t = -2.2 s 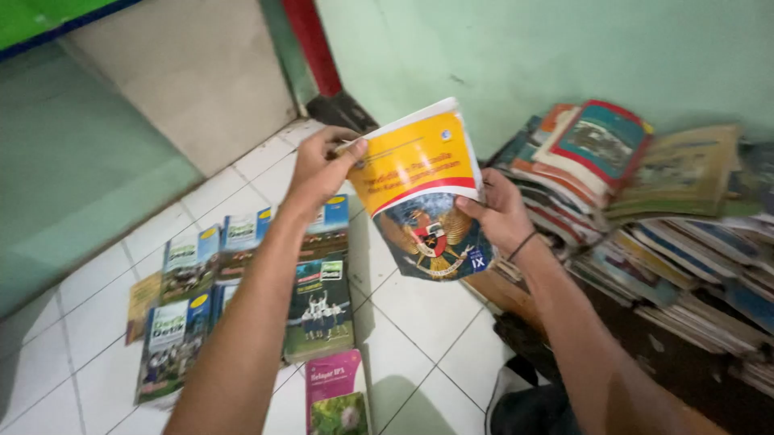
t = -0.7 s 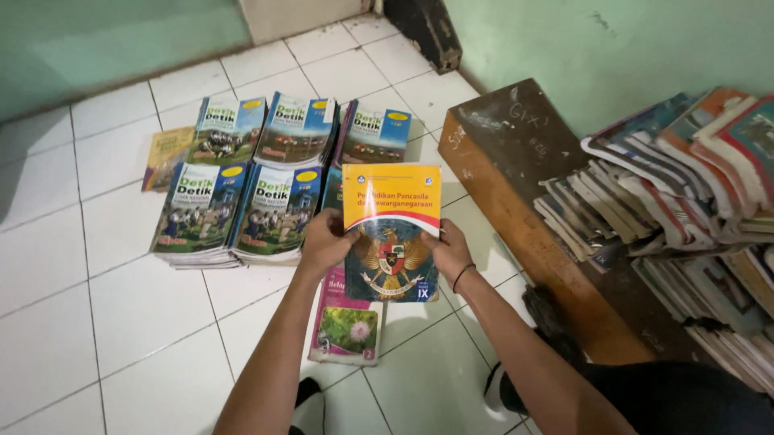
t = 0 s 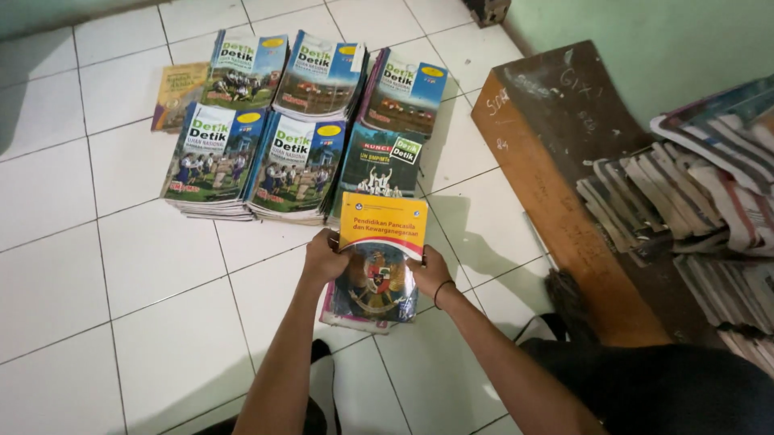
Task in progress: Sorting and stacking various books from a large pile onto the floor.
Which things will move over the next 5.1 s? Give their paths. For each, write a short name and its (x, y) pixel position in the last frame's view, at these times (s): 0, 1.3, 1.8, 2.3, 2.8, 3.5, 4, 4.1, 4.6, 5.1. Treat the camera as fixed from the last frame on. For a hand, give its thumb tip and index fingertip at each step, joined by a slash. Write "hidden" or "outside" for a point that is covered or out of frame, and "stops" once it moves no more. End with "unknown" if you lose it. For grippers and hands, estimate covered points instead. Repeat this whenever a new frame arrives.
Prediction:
yellow and navy Pancasila textbook with eagle emblem: (379, 256) (361, 275) (362, 272) (363, 277) (367, 287) (437, 315) hidden hidden hidden hidden
left hand: (351, 250)/(340, 240) (341, 274)/(331, 269) (344, 270)/(332, 262) (348, 274)/(335, 266) (367, 250)/(354, 232) (544, 194)/(534, 164) outside/(773, 166) outside outside outside
right hand: (409, 259)/(411, 257) (386, 277)/(385, 276) (386, 277)/(390, 276) (390, 282)/(397, 283) (414, 250)/(422, 241) (654, 185)/(658, 170) outside outside outside outside

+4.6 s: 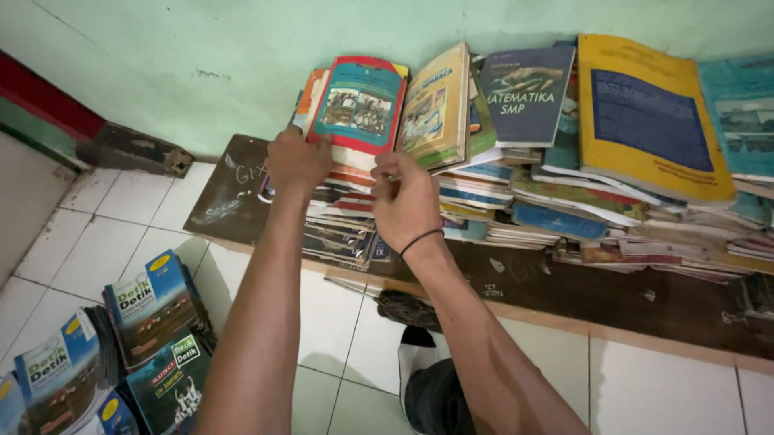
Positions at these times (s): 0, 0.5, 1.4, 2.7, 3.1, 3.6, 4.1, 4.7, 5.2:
tan Melalui Membaca book: (433, 109) (433, 109) (433, 109) (433, 109) (432, 98) (426, 94) (398, 87) (339, 80) (227, 183)
left hand: (325, 144)/(306, 144) (323, 140)/(313, 137) (336, 137)/(311, 128) (364, 149)/(343, 120) (403, 169)/(418, 145) (401, 152)/(400, 132) (373, 105)/(373, 120) (304, 68)/(325, 106) (174, 250)/(169, 219)
right hand: (382, 181)/(375, 166) (385, 181)/(375, 167) (378, 178)/(377, 163) (416, 147)/(419, 124) (439, 143)/(431, 119) (440, 141)/(424, 122) (365, 173)/(393, 132) (375, 141)/(373, 121) (253, 202)/(263, 192)

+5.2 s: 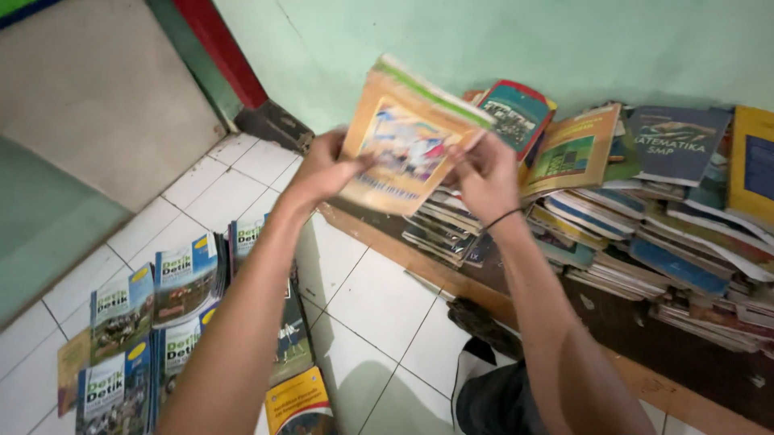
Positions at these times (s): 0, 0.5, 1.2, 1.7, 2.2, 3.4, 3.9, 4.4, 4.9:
tan Melalui Membaca book: (409, 139) (285, 269) (271, 411) (247, 417) (275, 418) (300, 410) stops
left hand: (380, 165)/(372, 148) (275, 281)/(271, 273) (269, 397)/(272, 377) (162, 405)/(149, 407) outside (290, 434)/(283, 431) outside/(275, 425) stops
right hand: (448, 148)/(457, 143) (338, 245)/(344, 231) (300, 380)/(298, 360) (281, 404)/(279, 386) (302, 414)/(307, 399) (310, 423)/(323, 417) (301, 419)/(319, 409) (308, 419)/(323, 406) (312, 419)/(325, 402)

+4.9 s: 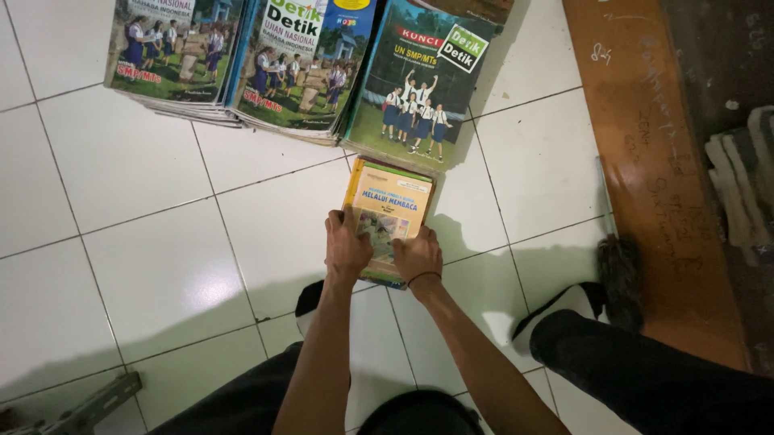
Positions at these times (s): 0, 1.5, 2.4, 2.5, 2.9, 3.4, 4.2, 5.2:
tan Melalui Membaca book: (387, 220) (397, 255) stops
left hand: (368, 237)/(352, 209) outside outside outside outside outside outside unknown
right hand: (395, 242)/(416, 236) outside outside outside outside outside outside outside

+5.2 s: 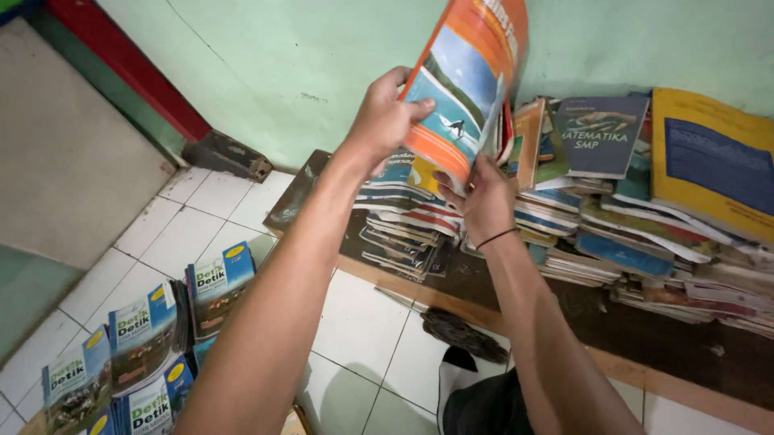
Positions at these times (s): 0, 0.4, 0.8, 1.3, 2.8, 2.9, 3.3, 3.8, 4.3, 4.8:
orange Sains Fisika 2 textbook: (466, 85) (398, 108) (336, 132) (235, 191) (134, 430) (150, 434) outside outside outside outside
left hand: (425, 105)/(431, 84) (347, 143)/(341, 119) (291, 189)/(280, 170) (210, 259)/(200, 239) outside outside outside outside outside outside
right hand: (483, 158)/(465, 151) (430, 168)/(440, 160) (382, 188)/(396, 179) (305, 231)/(319, 218) (210, 418)/(217, 393) (217, 430)/(226, 405) outside outside outside outside

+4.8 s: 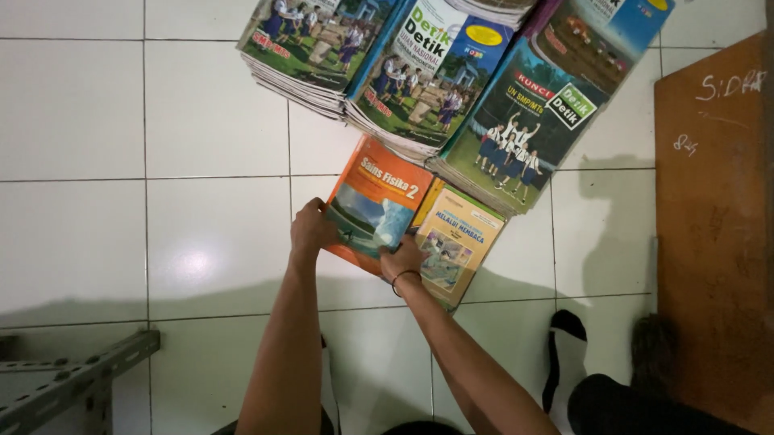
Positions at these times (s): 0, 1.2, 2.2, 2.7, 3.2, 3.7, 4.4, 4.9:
orange Sains Fisika 2 textbook: (375, 207) (372, 202) (469, 296) stops
left hand: (327, 226)/(327, 213) (361, 214)/(345, 194) (646, 206)/(671, 159) outside outside outside outside unknown
right hand: (382, 247)/(391, 244) (380, 244)/(385, 244) outside outside outside outside outside outside

